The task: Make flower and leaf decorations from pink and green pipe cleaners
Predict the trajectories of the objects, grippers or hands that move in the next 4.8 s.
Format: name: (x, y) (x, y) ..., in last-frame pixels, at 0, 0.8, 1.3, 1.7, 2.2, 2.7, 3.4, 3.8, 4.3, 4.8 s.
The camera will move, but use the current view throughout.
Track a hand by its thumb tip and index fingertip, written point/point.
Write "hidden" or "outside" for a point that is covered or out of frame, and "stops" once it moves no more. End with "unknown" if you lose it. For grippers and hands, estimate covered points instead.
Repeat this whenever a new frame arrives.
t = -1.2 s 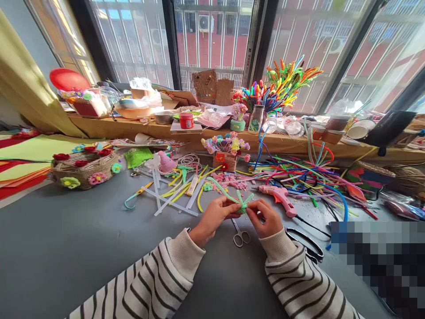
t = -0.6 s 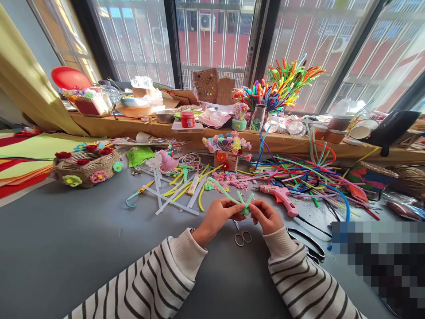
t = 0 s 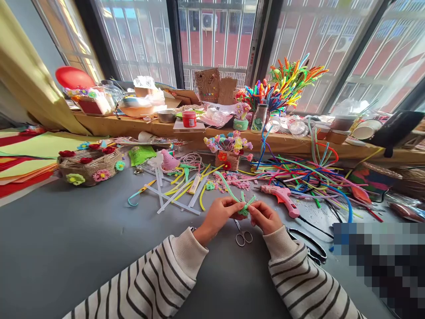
right hand: (250, 207)/(249, 211) (253, 210)/(248, 206) (253, 210)/(247, 209) (249, 209)/(249, 214) (249, 212)/(252, 216) (249, 209)/(252, 216) (247, 208)/(249, 214) (249, 208)/(249, 219) (250, 206)/(251, 219) (251, 205)/(251, 214)

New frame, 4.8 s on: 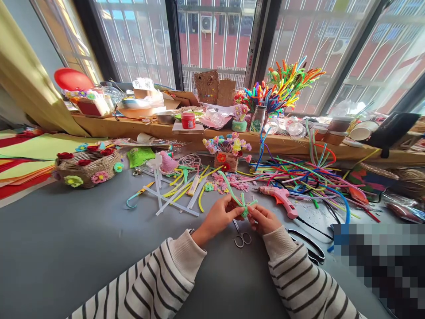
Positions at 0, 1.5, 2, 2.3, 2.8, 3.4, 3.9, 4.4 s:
left hand: (245, 209)/(243, 209) (248, 214)/(242, 211) (248, 218)/(242, 214) (239, 202)/(233, 203) (243, 207)/(237, 209) (242, 208)/(239, 206) (243, 209)/(241, 206) (243, 211)/(241, 206)
right hand: (249, 207)/(250, 215) (252, 205)/(252, 215) (250, 207)/(247, 213) (246, 212)/(245, 206) (250, 209)/(249, 209) (248, 208)/(249, 207) (250, 210)/(244, 204) (251, 212)/(243, 207)

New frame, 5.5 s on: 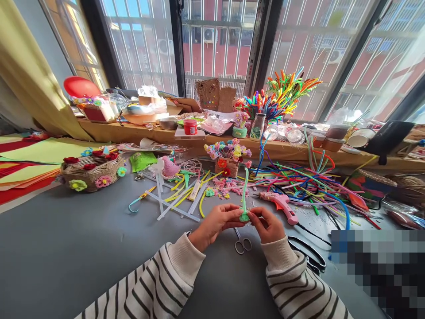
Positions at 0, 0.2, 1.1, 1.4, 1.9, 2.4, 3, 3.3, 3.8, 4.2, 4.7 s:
left hand: (243, 211)/(243, 210) (242, 212)/(241, 210) (244, 215)/(241, 212) (242, 214)/(239, 210) (243, 214)/(241, 212) (244, 215)/(248, 213) (244, 214)/(245, 212) (247, 217)/(245, 214) (247, 216)/(244, 212) (246, 214)/(243, 212) (248, 218)/(243, 213)
right hand: (251, 214)/(249, 215) (251, 214)/(249, 216) (252, 209)/(249, 213) (253, 215)/(248, 211) (252, 218)/(246, 216) (248, 214)/(248, 217) (249, 213)/(250, 218) (248, 213)/(249, 218) (250, 214)/(248, 219) (250, 211)/(250, 218) (251, 211)/(251, 204)

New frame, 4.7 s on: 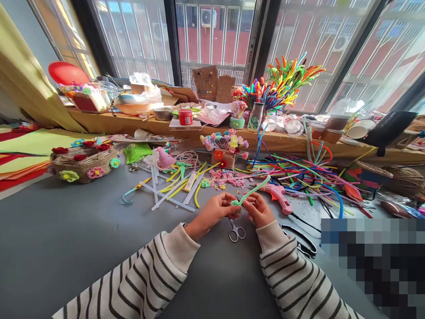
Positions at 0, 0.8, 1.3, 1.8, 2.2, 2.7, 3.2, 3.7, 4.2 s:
right hand: (245, 202)/(245, 196) (248, 200)/(248, 207) (248, 200)/(246, 202) (246, 202)/(246, 202) (246, 203)/(248, 199) (243, 204)/(246, 204) (245, 209)/(240, 207) stops

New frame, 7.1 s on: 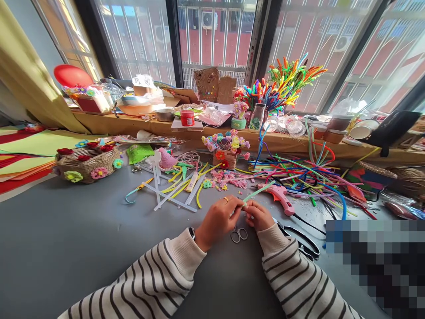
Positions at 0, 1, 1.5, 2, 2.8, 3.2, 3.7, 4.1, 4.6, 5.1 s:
light green pipe cleaner flower: (243, 203) (240, 205) (238, 203) (224, 188) (225, 188) (229, 192) (220, 186) (211, 180) (227, 197) (228, 198)
small silver scissors: (237, 231) (237, 231) (237, 231) (237, 231) (236, 227) (236, 226) (243, 225) (242, 211) (239, 216) (242, 208)
left hand: (239, 209)/(247, 207) (239, 205)/(239, 203) (243, 211)/(241, 203) (227, 190)/(225, 185) (227, 190)/(222, 187) (229, 193)/(224, 194) (221, 186)/(218, 184) (213, 180)/(212, 181) (231, 199)/(229, 197) (230, 196)/(229, 200)
right hand: (243, 206)/(245, 211) (245, 203)/(243, 208) (245, 204)/(244, 207) (231, 230)/(241, 227) (239, 233)/(243, 234) (240, 233)/(241, 234) (250, 234)/(249, 231) (240, 219)/(243, 225) (231, 221)/(239, 233) (235, 216)/(242, 223)

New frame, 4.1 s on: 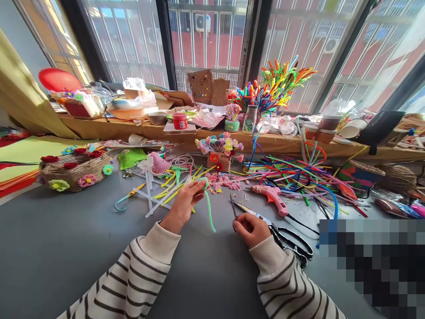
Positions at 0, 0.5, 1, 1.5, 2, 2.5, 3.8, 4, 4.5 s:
light green pipe cleaner flower: (204, 184) (220, 201) (221, 202) (230, 213) (231, 212) (230, 208) (223, 202) stops
small silver scissors: (235, 215) (232, 221) (234, 212) (243, 209) (243, 210) (243, 207) (235, 215) (229, 224) (229, 223)
left hand: (206, 184)/(206, 185) (224, 203)/(222, 201) (223, 200)/(222, 204) (230, 215)/(233, 215) (232, 214)/(233, 212) (230, 209)/(231, 207) (225, 200)/(222, 201) stops
right hand: (234, 223)/(237, 228) (225, 226)/(234, 237) (229, 220)/(236, 227) (235, 215)/(237, 217) (235, 212)/(237, 218) (234, 210)/(235, 215) (228, 220)/(233, 233) (222, 229)/(232, 238) (222, 229)/(235, 238)

